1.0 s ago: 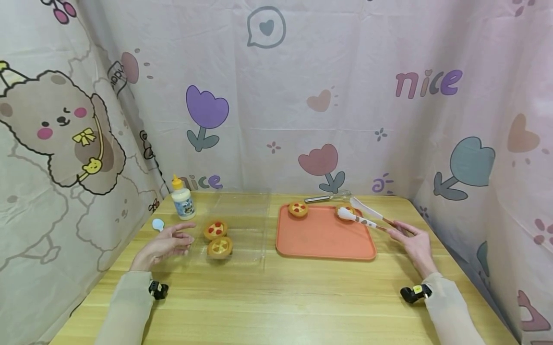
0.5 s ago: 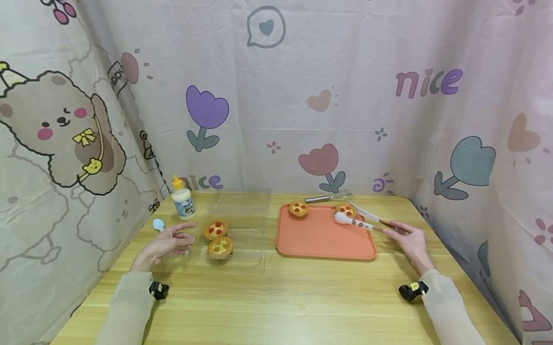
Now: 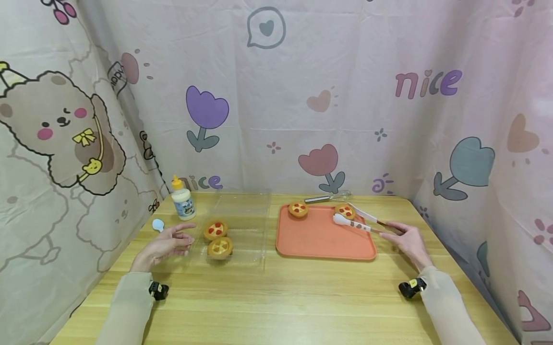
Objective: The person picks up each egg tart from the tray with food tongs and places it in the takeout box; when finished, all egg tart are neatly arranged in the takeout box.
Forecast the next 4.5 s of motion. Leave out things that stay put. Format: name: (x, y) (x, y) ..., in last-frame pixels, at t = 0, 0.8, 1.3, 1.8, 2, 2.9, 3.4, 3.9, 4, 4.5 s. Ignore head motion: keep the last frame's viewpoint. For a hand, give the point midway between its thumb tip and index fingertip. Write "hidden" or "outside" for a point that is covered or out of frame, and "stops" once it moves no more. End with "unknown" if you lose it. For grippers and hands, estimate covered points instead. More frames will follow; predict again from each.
white-tipped food tongs: (372, 224) (370, 223) (369, 222) (364, 222) (361, 222) (330, 221) (315, 221) (301, 222) (299, 222) (285, 224)
egg tart with red topping: (345, 212) (343, 211) (341, 211) (334, 212) (331, 212) (298, 213) (284, 214) (269, 215) (267, 215) (253, 219)
right hand: (381, 229) (378, 228) (377, 228) (371, 227) (369, 227) (338, 227) (322, 225) (307, 226) (305, 226) (289, 228)

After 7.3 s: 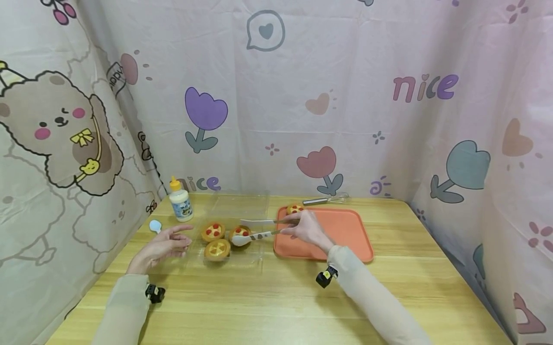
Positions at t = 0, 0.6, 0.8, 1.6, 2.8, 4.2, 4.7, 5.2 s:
white-tipped food tongs: (272, 228) (267, 228) (269, 228) (284, 221) (314, 217) (328, 216) stops
right hand: (274, 229) (270, 229) (271, 229) (288, 223) (319, 220) (333, 218) (330, 220) (328, 220)

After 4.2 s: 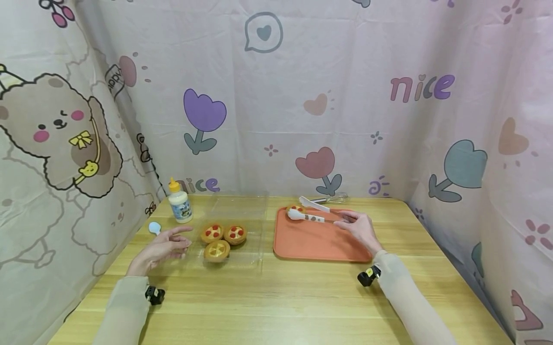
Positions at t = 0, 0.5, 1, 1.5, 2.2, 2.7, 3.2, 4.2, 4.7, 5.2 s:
white-tipped food tongs: (327, 216) (324, 217) (323, 217) (323, 217) (324, 218) (322, 218) (317, 219) (296, 225) (285, 229) (278, 234)
egg tart with red topping: (295, 211) (295, 211) (295, 211) (295, 211) (295, 211) (292, 212) (285, 213) (260, 226) (249, 233) (245, 242)
right hand: (332, 218) (329, 220) (327, 220) (328, 220) (329, 221) (328, 221) (323, 221) (304, 226) (291, 230) (283, 233)

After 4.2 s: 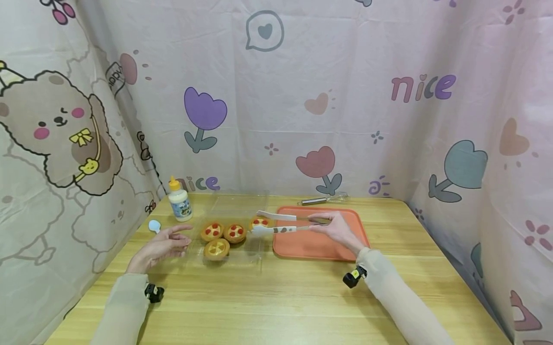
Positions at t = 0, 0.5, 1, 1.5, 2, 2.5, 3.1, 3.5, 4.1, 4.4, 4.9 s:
white-tipped food tongs: (296, 224) (285, 228) (278, 233) (274, 232) (275, 229) (279, 228) (291, 225) (303, 223) (324, 219) (339, 217) (352, 217)
egg tart with red topping: (260, 225) (249, 232) (245, 241) (241, 247) stops
right hand: (304, 225) (290, 229) (283, 232) (277, 230) (278, 227) (283, 227) (299, 225) (310, 225) (333, 223) (347, 223) (359, 225)

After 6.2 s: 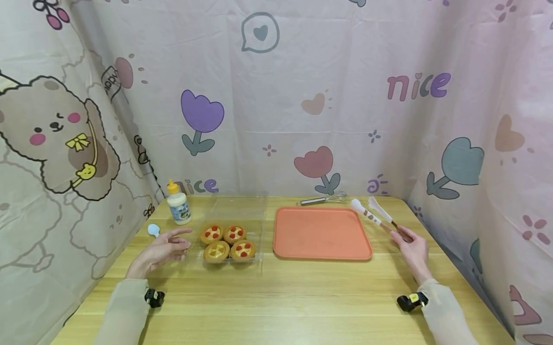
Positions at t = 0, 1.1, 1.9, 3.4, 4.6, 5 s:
left hand: (181, 239) (181, 239) (181, 239) (187, 221) (195, 215) (193, 213)
right hand: (393, 230) (391, 238) (389, 240) (301, 224) (255, 216) (255, 216)

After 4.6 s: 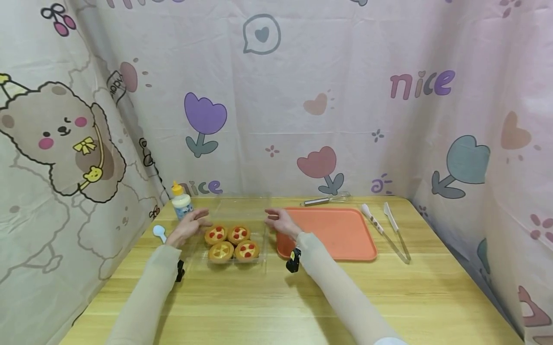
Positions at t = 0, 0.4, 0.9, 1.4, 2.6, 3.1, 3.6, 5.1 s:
left hand: (199, 216) (197, 214) (196, 213) (192, 219) (190, 223) (187, 234) (181, 244) (182, 259)
right hand: (259, 216) (259, 216) (259, 213) (260, 221) (260, 224) (260, 233) (259, 246) (256, 257)

